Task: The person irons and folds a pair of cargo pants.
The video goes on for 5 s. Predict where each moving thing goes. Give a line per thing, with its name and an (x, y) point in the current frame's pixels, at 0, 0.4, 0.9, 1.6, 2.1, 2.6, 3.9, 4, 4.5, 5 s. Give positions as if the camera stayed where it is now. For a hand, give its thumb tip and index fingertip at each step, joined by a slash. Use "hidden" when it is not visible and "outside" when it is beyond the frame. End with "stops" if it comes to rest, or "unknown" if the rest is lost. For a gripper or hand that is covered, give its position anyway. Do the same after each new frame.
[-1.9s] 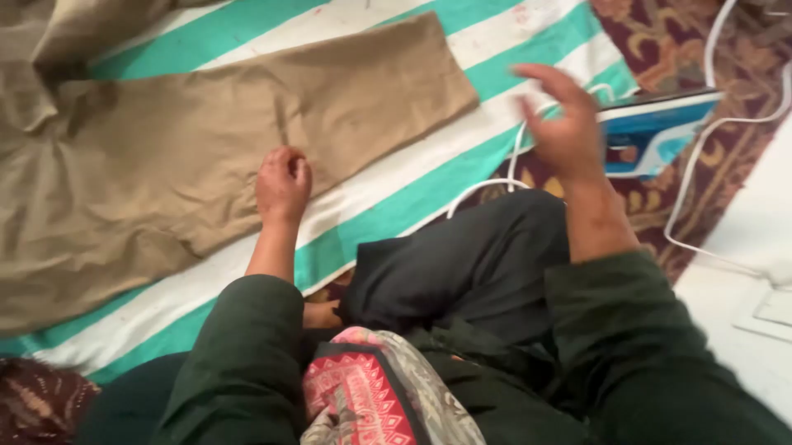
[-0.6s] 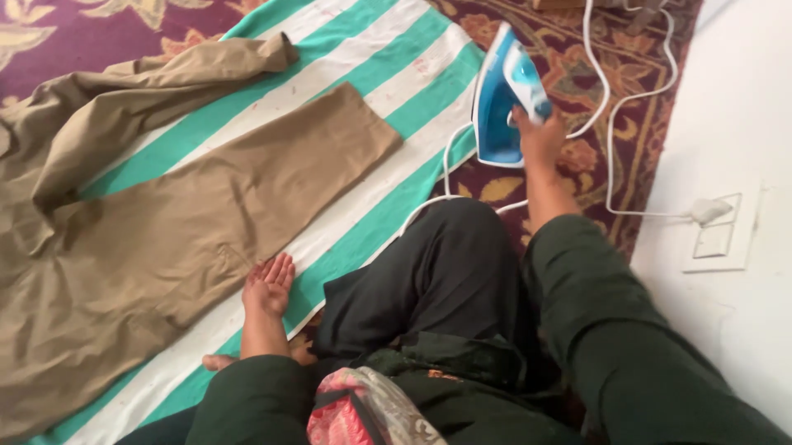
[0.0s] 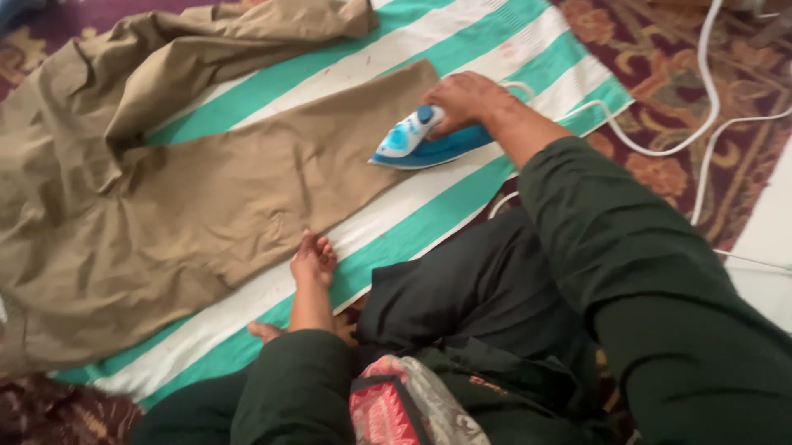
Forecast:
blue and white steam iron: (431, 138) (405, 153) (354, 188) (315, 170) (360, 116) (281, 134) (419, 148) (405, 139) (346, 151) (271, 156)
left hand: (307, 232)/(314, 238) (313, 232)/(321, 237) (286, 241)/(297, 247) (316, 233)/(323, 238) (311, 238)/(318, 244) (308, 236)/(317, 243) (302, 244)/(311, 250) stops
right hand: (432, 141)/(430, 115) (410, 158)/(405, 130) (358, 194)/(353, 168) (320, 177)/(318, 148) (367, 115)/(367, 86) (282, 137)/(279, 106) (436, 150)/(425, 124) (420, 141)/(415, 113) (356, 152)/(354, 125) (275, 154)/(274, 122)

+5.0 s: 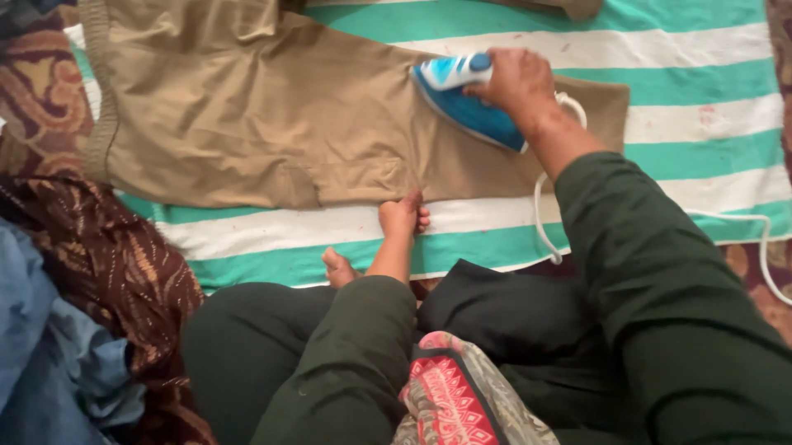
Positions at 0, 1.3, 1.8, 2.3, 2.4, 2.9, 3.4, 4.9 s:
blue and white steam iron: (470, 99) (431, 141) (494, 142) (488, 86) (516, 90) (580, 148) (575, 177) (685, 155)
left hand: (417, 191)/(422, 203) (402, 178)/(421, 211) (421, 183)/(424, 209) (421, 186)/(426, 208) (420, 186)/(424, 208) (417, 188)/(422, 209) (417, 189)/(421, 209) (492, 195)/(501, 175)
right hand: (464, 96)/(483, 65) (425, 141)/(439, 112) (495, 142)/(514, 111) (487, 82)/(501, 41) (521, 89)/(535, 44) (586, 150)/(596, 125) (582, 183)/(599, 155) (691, 143)/(717, 138)

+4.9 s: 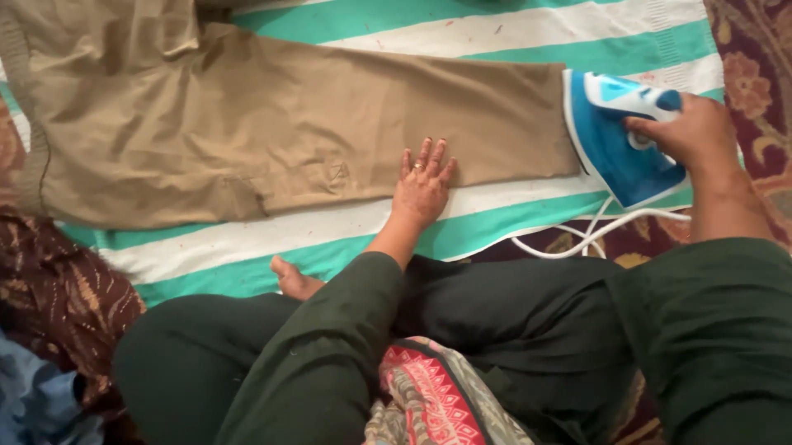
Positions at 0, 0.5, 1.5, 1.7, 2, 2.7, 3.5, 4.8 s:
blue and white steam iron: (625, 133) (635, 85) (487, 168) (473, 165) (485, 148) (513, 131) (469, 39) (351, 66)
khaki cargo pants: (229, 99) (258, 73) (311, 65) (333, 52) (380, 23) (324, 128) stops
left hand: (445, 180)/(454, 159) (492, 123)/(494, 110) (476, 31)/(478, 40) (500, 64)/(495, 57) (551, 26)/(552, 27) (412, 169)/(403, 129) (393, 177)/(374, 131) (273, 98)/(262, 94)
right hand: (629, 121)/(654, 116) (648, 85)/(680, 73) (493, 173)/(512, 150) (478, 178)/(491, 150) (483, 162)/(500, 143) (523, 138)/(528, 108) (471, 41)/(479, 1) (355, 69)/(353, 31)

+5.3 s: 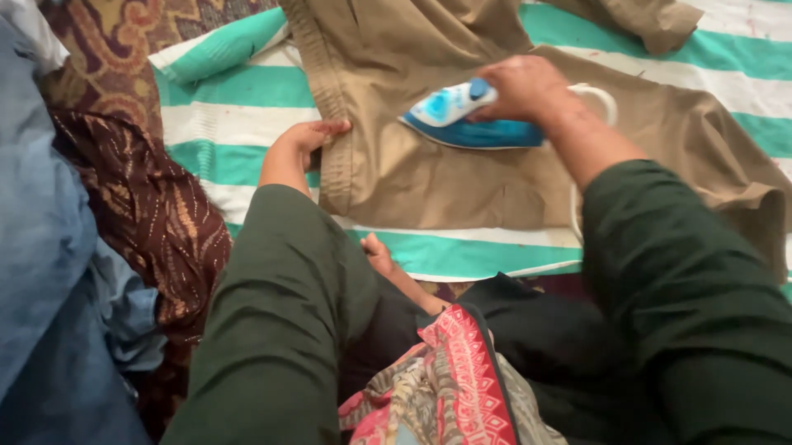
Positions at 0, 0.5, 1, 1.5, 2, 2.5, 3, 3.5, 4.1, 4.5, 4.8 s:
blue and white steam iron: (470, 116) (458, 116) (404, 162) (392, 205) (388, 218) (342, 221) (333, 137) (406, 203) (414, 162) (357, 166) (380, 224)
left hand: (337, 137)/(347, 127) (331, 169)/(319, 180) (328, 205)/(319, 198) (301, 183)/(309, 194) (272, 174)/(284, 187) (260, 190)/(266, 196) (287, 193)/(280, 197) (309, 208)/(305, 212) stops
right hand: (473, 122)/(477, 88) (463, 119)/(466, 80) (402, 164)/(409, 126) (399, 218)/(406, 186) (397, 232)/(404, 201) (351, 226)/(355, 193) (331, 133)/(344, 101) (422, 208)/(421, 178) (415, 166)/(427, 136) (352, 164)/(372, 136) (387, 227)/(393, 195)

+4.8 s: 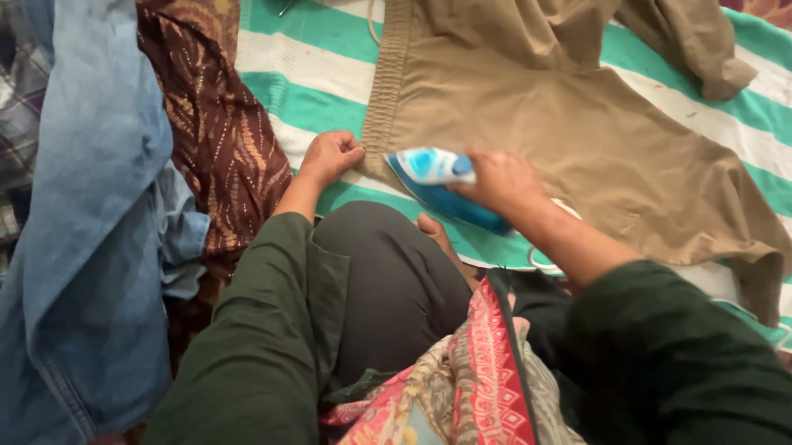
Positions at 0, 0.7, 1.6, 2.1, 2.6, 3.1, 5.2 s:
blue and white steam iron: (445, 185) (626, 128) (564, 154) (604, 219) (608, 243) (598, 235) (607, 87)
left hand: (362, 153)/(354, 155) (364, 153)/(356, 158) (355, 150)/(346, 156) (353, 148)/(346, 155) (352, 151)/(345, 157) (353, 150)/(346, 157) (345, 145)/(336, 154)
right hand: (453, 190)/(466, 161) (631, 130)/(659, 94) (569, 158)/(591, 125) (621, 236)/(637, 200) (628, 255)/(634, 220) (616, 250)/(622, 219) (633, 94)/(660, 60)

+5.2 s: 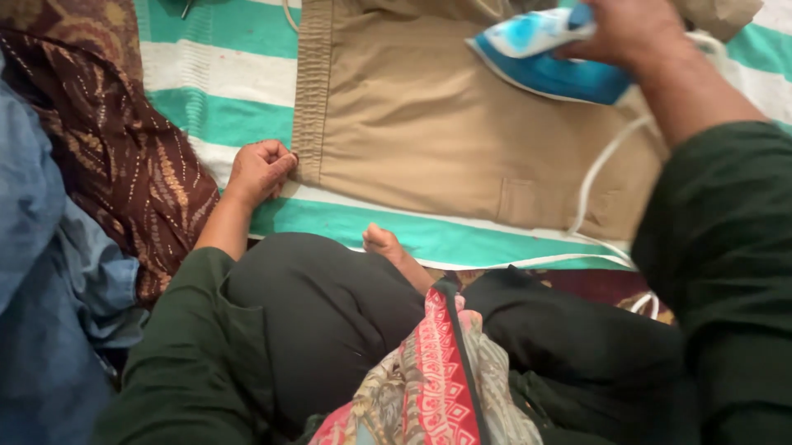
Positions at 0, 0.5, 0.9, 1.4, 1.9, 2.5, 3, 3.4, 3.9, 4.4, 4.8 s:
blue and white steam iron: (551, 56) (470, 68) (393, 97) (520, 115) (631, 129) (591, 200) (650, 194) (732, 250) (758, 332) (743, 335) outside
khaki cargo pants: (532, 124) (532, 124) (532, 124) (532, 124) (532, 124) (532, 124) (532, 124) (532, 124) (532, 124) (532, 124) (553, 99)
left hand: (295, 157)/(288, 167) (296, 155)/(289, 165) (295, 156)/(288, 166) (297, 156)/(290, 166) (295, 153)/(288, 163) (366, 121)/(360, 109) (447, 190)/(462, 166) (460, 188)/(469, 171) (466, 190)/(465, 178) (458, 198)/(472, 175) (488, 138)/(469, 139)
right hand: (577, 60)/(598, 21) (477, 70)/(490, 24) (395, 96)/(405, 61) (527, 115)/(548, 82) (632, 121)/(670, 108) (601, 203)/(613, 178) (658, 199)/(686, 192) (731, 274)/(763, 269) (742, 345)/(757, 351) (726, 346)/(741, 351) (765, 360)/outside

